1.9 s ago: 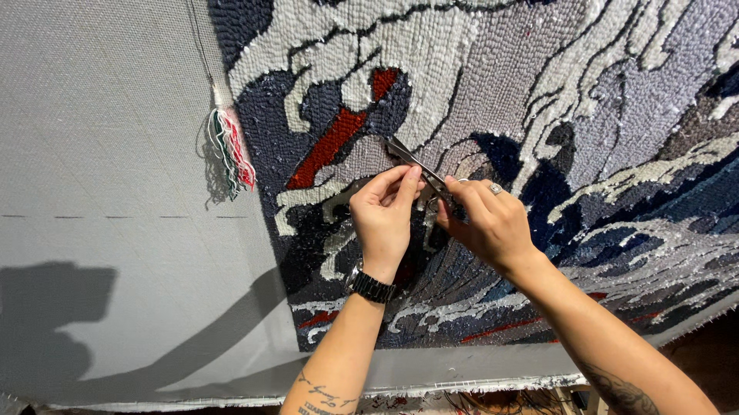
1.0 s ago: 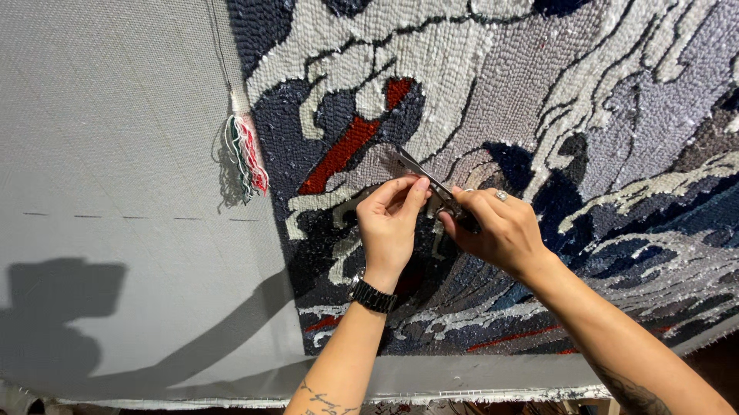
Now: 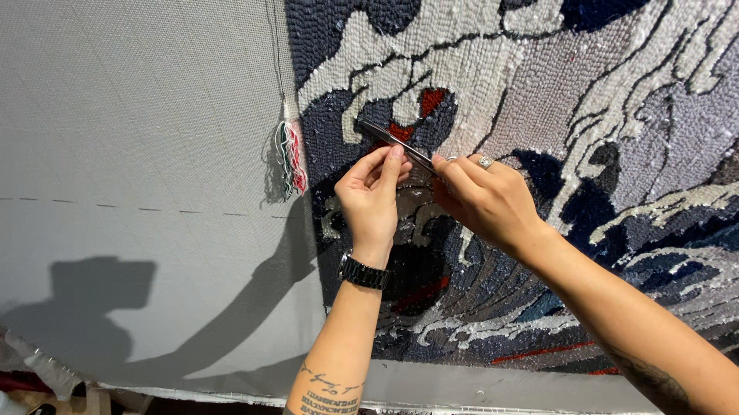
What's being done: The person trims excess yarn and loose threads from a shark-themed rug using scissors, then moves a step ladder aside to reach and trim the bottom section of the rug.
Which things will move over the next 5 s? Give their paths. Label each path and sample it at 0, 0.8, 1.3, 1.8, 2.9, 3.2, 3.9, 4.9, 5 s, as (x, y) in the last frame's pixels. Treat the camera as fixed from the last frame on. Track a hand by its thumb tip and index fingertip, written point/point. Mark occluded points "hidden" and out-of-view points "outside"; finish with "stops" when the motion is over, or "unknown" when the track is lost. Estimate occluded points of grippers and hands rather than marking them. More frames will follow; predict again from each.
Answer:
metal scissors: (410, 153) (418, 145) (470, 154) (545, 231) (510, 321) (490, 326) (494, 359) stops
left hand: (401, 150)/(395, 148) (377, 139)/(366, 131) (419, 171)/(414, 170) (450, 242)/(436, 244) (433, 314)/(427, 308) (425, 304)/(424, 302) (454, 319)/(443, 317) (430, 342)/(423, 340) (436, 356)/(434, 350)
right hand: (439, 178)/(438, 170) (442, 180)/(442, 163) (485, 186)/(492, 167) (555, 257)/(561, 240) (534, 338)/(526, 322) (513, 342)/(505, 329) (512, 374)/(509, 362) stops

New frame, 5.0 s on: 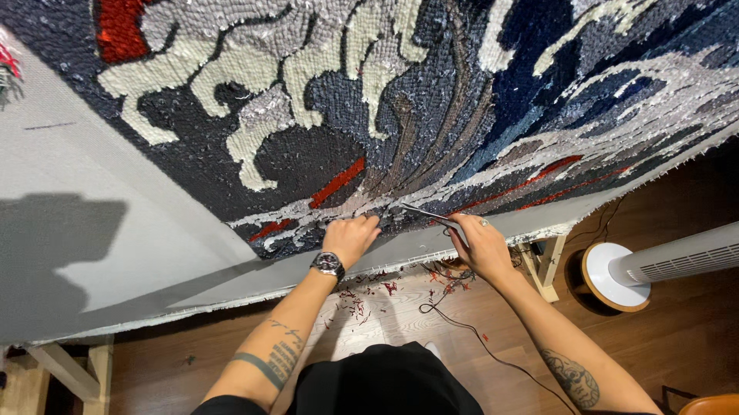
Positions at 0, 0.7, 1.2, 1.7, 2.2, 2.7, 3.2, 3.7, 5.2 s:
metal scissors: (436, 218) (484, 237) (460, 237) (441, 236) (422, 234) (405, 236) (447, 240) (446, 247) (456, 270)
left hand: (376, 230)/(374, 224) (367, 242)/(373, 231) (350, 246)/(337, 254) (337, 250)/(335, 255) (328, 231)/(327, 234) (324, 256)/(317, 251) (333, 253)/(331, 252) (367, 267)/(363, 272) (464, 273)/(464, 279)
right hand: (452, 230)/(450, 219) (501, 257)/(503, 245) (473, 254)/(475, 240) (456, 252)/(456, 237) (437, 249)/(435, 234) (422, 250)/(418, 236) (462, 257)/(462, 242) (460, 265)/(459, 251) (463, 292)/(460, 280)

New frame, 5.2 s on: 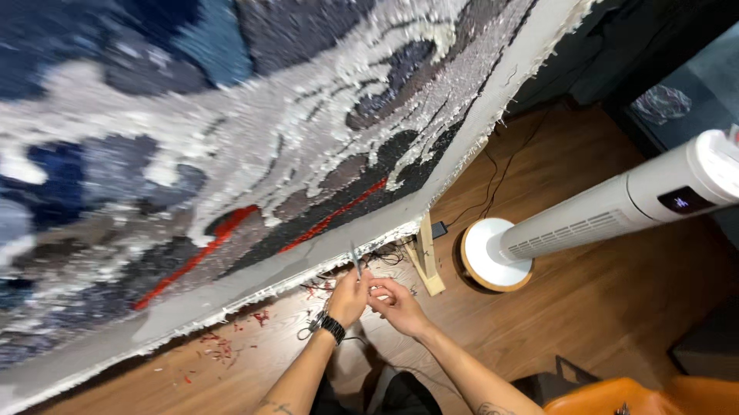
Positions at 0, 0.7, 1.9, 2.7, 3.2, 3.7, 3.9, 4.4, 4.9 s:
metal scissors: (357, 267) hidden hidden (405, 262) (433, 253) (434, 250) (435, 250) (423, 258) (397, 264)
left hand: (365, 272)/(370, 280) (373, 289)/(371, 290) (379, 280)/(376, 287) (413, 276)/(409, 271) (402, 256)/(393, 250) (414, 250)/(389, 240) (416, 251)/(390, 242) (399, 243)/(367, 241) (335, 250)/(332, 252)
right hand: (367, 299)/(365, 282) (426, 263)/(412, 243) (484, 207)/(477, 209) (409, 283)/(400, 275) (432, 265)/(428, 260) (437, 267)/(430, 262) (438, 267)/(432, 262) (426, 270)/(421, 267) (399, 280)/(394, 277)

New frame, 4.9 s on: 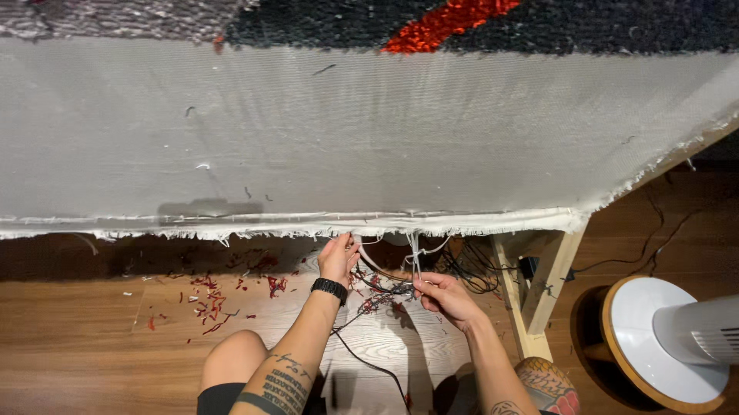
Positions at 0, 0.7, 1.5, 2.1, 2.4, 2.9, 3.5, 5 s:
metal scissors: (416, 263) (374, 266) (361, 253) (385, 92) (373, 67) (331, 161) (354, 138) (343, 156)
left hand: (350, 234)/(348, 236) (335, 253)/(335, 254) (289, 202)/(284, 197) (291, 200)/(289, 200) (296, 190)/(293, 191) (246, 107)/(227, 88) (260, 161)/(250, 146) (326, 114)/(334, 109)
right hand: (414, 282)/(409, 277) (376, 287)/(369, 283) (363, 285)/(355, 270) (364, 96)/(367, 80) (367, 71)/(370, 60) (318, 171)/(327, 175) (330, 162)/(346, 168) (366, 188)/(342, 163)

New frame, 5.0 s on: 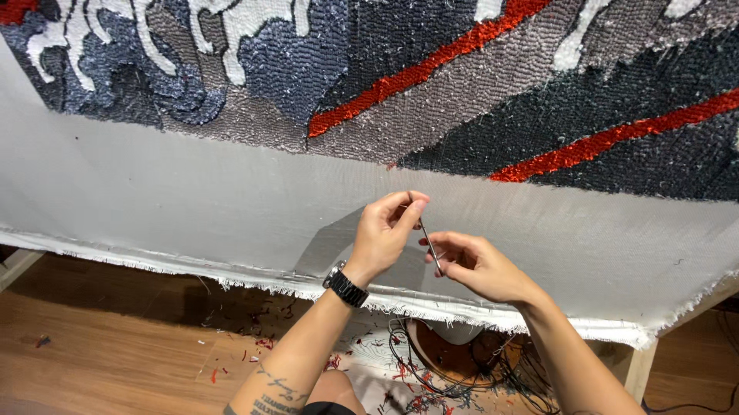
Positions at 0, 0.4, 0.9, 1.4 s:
metal scissors: (426, 236) (437, 234) (452, 226) (432, 190)
left hand: (421, 203)/(425, 201) (399, 166)/(394, 156) (405, 175)/(406, 174) (394, 174)/(391, 168)
right hand: (440, 265)/(421, 244) (442, 271)/(436, 247) (448, 257)/(446, 237) (445, 223)/(444, 191)

